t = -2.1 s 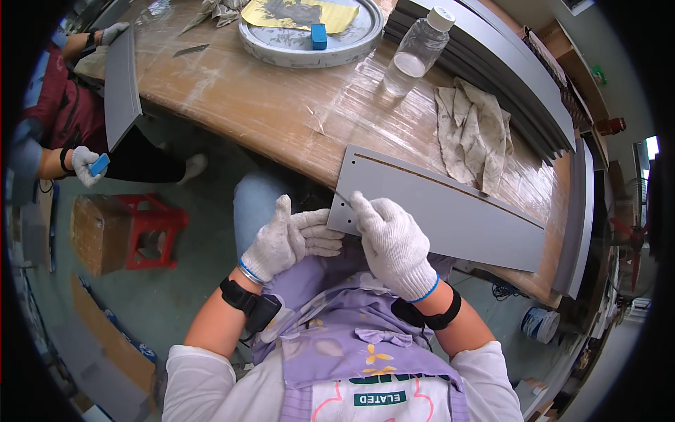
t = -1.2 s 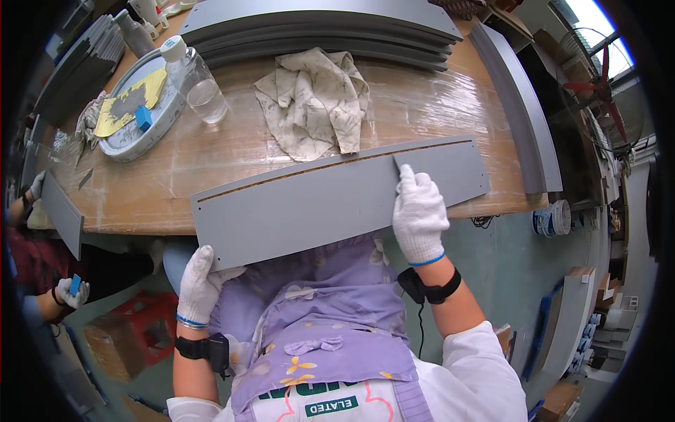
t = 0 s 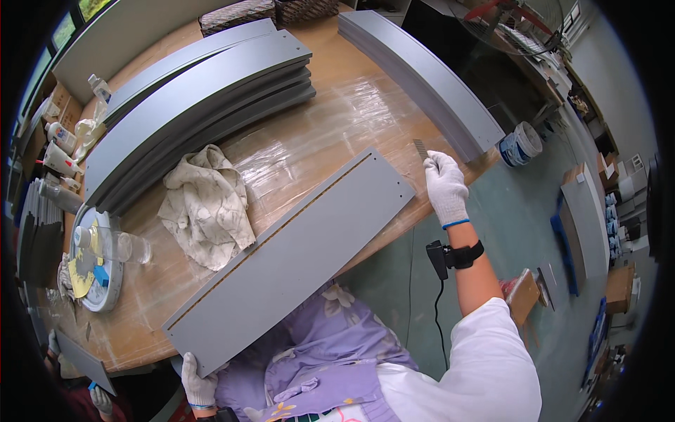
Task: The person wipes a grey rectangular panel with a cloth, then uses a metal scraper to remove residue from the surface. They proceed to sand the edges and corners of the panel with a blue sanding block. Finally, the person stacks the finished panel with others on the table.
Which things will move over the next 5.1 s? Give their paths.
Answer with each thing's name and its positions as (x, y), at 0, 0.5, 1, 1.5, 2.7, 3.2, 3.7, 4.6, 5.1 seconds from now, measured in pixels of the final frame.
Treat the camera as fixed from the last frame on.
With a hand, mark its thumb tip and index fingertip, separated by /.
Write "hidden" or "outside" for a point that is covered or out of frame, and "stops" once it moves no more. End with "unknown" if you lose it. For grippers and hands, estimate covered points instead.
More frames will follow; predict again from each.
grey rectangular panel: (290, 258) (288, 259) (275, 266) (293, 255) hidden (294, 256) (292, 258) (289, 261) (268, 275)
metal scraper blade: (421, 150) (379, 197) (414, 182) hidden (386, 220) (390, 214) (398, 220) (417, 199) (443, 191)
left hand: (183, 352)/(195, 342) (182, 352)/(194, 343) (158, 356)/(163, 349) (298, 299)/(280, 257) unknown
right hand: (422, 166)/(422, 158) (399, 207)/(397, 195) (427, 188)/(426, 181) (405, 201)/(391, 196) (405, 211)/(390, 210) (406, 210)/(391, 208) (414, 216)/(398, 215) (433, 215)/(425, 195) (446, 192)/(436, 192)

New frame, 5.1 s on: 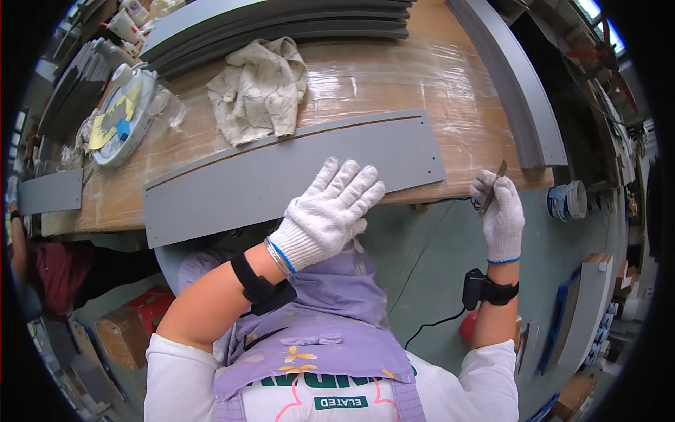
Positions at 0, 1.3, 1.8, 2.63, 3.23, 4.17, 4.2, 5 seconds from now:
grey rectangular panel: (292, 177) (277, 182) (263, 182) (216, 191) (196, 202) (191, 228) (192, 227) (198, 219)
metal scraper blade: (497, 179) (326, 63) (326, 63) hidden hidden hidden hidden hidden
blue sanding block: (123, 130) (123, 130) (123, 130) (123, 130) (122, 123) (145, 247) (147, 247) (138, 233)
left hand: (360, 223)/(377, 184) (202, 208)/(184, 175) (215, 226)/(191, 192) (172, 232)/(201, 231) (182, 223)/(213, 218) (176, 225)/(206, 215) (178, 226)/(207, 215) (184, 220)/(211, 211)
right hand: (499, 184)/(489, 179) (324, 161)/(342, 126) (344, 155)/(366, 123) (161, 209)/(164, 196) (116, 142)/(122, 126) (139, 246)/(138, 254) (140, 246)/(140, 254) (133, 235)/(129, 241)

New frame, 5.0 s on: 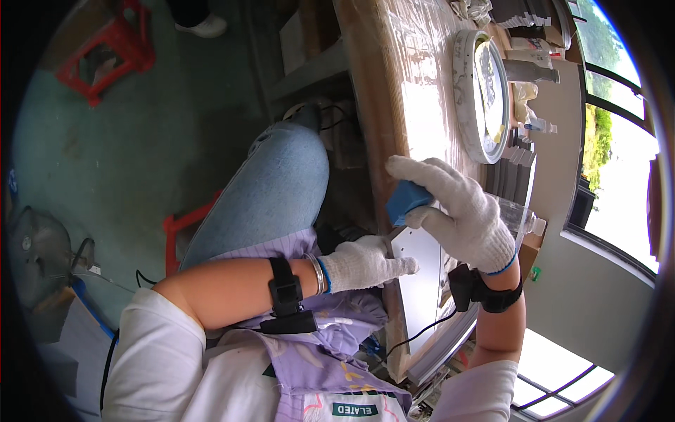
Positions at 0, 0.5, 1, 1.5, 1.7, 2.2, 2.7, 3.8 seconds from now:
grey rectangular panel: (422, 295) (442, 288) (445, 291) (437, 283) (434, 282) (424, 293) (431, 289) (424, 266)
blue sanding block: (407, 202) (475, 197) (467, 194) (480, 197) (467, 207) (416, 259) (444, 222) (444, 244)
left hand: (414, 268)/(401, 266) (426, 310)/(419, 291) (424, 317)/(421, 296) (417, 299)/(410, 287) (416, 298)/(408, 286) (411, 293)/(398, 276) (415, 288)/(400, 278) (369, 228)/(391, 230)
right hand: (420, 216)/(395, 171) (486, 202)/(475, 168) (476, 199)/(463, 167) (480, 203)/(492, 170) (461, 219)/(483, 184) (423, 261)/(440, 216) (442, 240)/(459, 195) (452, 247)/(456, 224)

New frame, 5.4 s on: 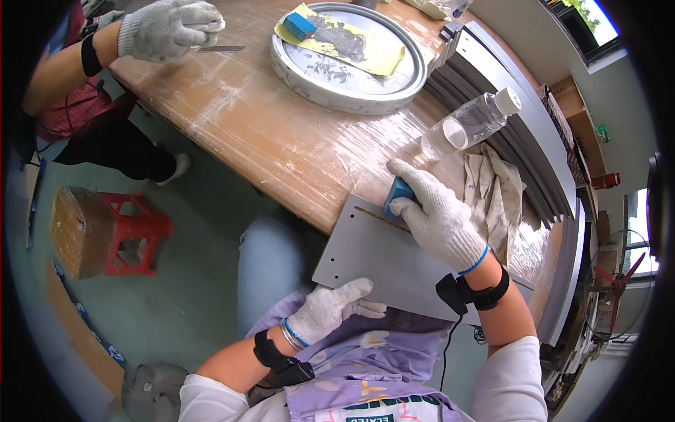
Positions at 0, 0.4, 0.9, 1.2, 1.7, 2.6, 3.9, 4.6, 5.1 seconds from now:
grey rectangular panel: (432, 272) (445, 282) (433, 288) (419, 288) (412, 288) (404, 287) (419, 283) (405, 290) (416, 291)
blue sanding block: (399, 197) (390, 189) (440, 227) (510, 263) (516, 274) (516, 278) (526, 311) (525, 296) (532, 304)
left hand: (364, 283)/(378, 277) (359, 280)/(376, 280) (327, 277)/(348, 285) (308, 278)/(328, 281) (301, 272)/(320, 275) (297, 264)/(303, 261) (383, 286)/(383, 286) (374, 291)/(373, 287) (385, 293)/(387, 289)
right hand: (400, 205)/(397, 167) (393, 206)/(404, 171) (443, 242)/(459, 212) (501, 268)/(513, 248) (507, 279)/(521, 256) (513, 286)/(527, 264) (535, 314)/(530, 300) (527, 300)/(532, 280) (536, 306)/(535, 292)

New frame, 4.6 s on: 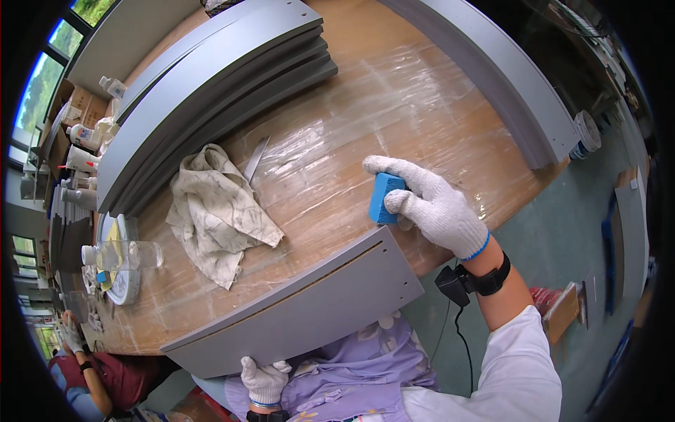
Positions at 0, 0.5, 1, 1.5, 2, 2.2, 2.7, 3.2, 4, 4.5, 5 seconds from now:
grey rectangular panel: (298, 311) (301, 307) (297, 294) (291, 292) (295, 313) (296, 316) (298, 319) (299, 314) (295, 327) (291, 330) (296, 310)
blue sanding block: (386, 198) (417, 187) (466, 293) (442, 296) (451, 288) (430, 262) (423, 254) (448, 303) (379, 273) (361, 281) (498, 247)
left hand: (239, 357)/(257, 343) (242, 355)/(260, 340) (236, 351)/(246, 341) (231, 353)/(242, 344) (234, 356)/(242, 346) (238, 356)/(245, 348) (240, 357)/(249, 347) (239, 356)/(244, 349) (256, 357)/(275, 346) (260, 356)/(275, 345) (247, 348)/(267, 335)
right hand: (393, 201)/(375, 164) (426, 185)/(409, 162) (468, 300)/(478, 265) (441, 303)/(450, 273) (448, 297)/(462, 261) (427, 276)/(442, 236) (422, 270)/(434, 231) (446, 316)/(456, 282) (383, 280)/(373, 241) (367, 288)/(353, 251) (488, 256)/(513, 218)

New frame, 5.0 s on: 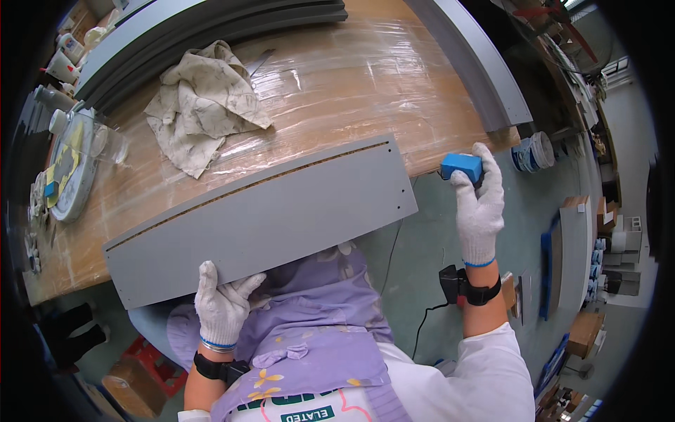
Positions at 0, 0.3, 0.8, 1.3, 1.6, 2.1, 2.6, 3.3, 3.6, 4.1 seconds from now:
grey rectangular panel: (258, 219) (264, 199) (267, 197) (267, 195) (269, 196) (275, 199) (263, 203) (246, 205) (231, 208) (185, 227)
blue sanding block: (461, 169) (410, 210) (416, 202) (426, 200) (420, 204) (349, 231) (312, 250) (318, 244) (203, 281) (171, 288)
left hand: (200, 261)/(223, 248) (209, 244)/(224, 236) (208, 243)/(223, 235) (208, 244)/(223, 237) (208, 243)/(224, 236) (227, 234)/(246, 229) (219, 242)/(242, 238) (122, 282)/(133, 265) (123, 278)/(138, 265) (123, 278)/(145, 266)
right hand: (453, 175)/(474, 148) (399, 221)/(426, 199) (411, 209)/(438, 189) (419, 209)/(432, 188) (416, 215)/(427, 189) (352, 241)/(362, 218) (320, 256)/(325, 235) (318, 253)/(305, 235) (226, 286)/(192, 271) (193, 293)/(155, 280)

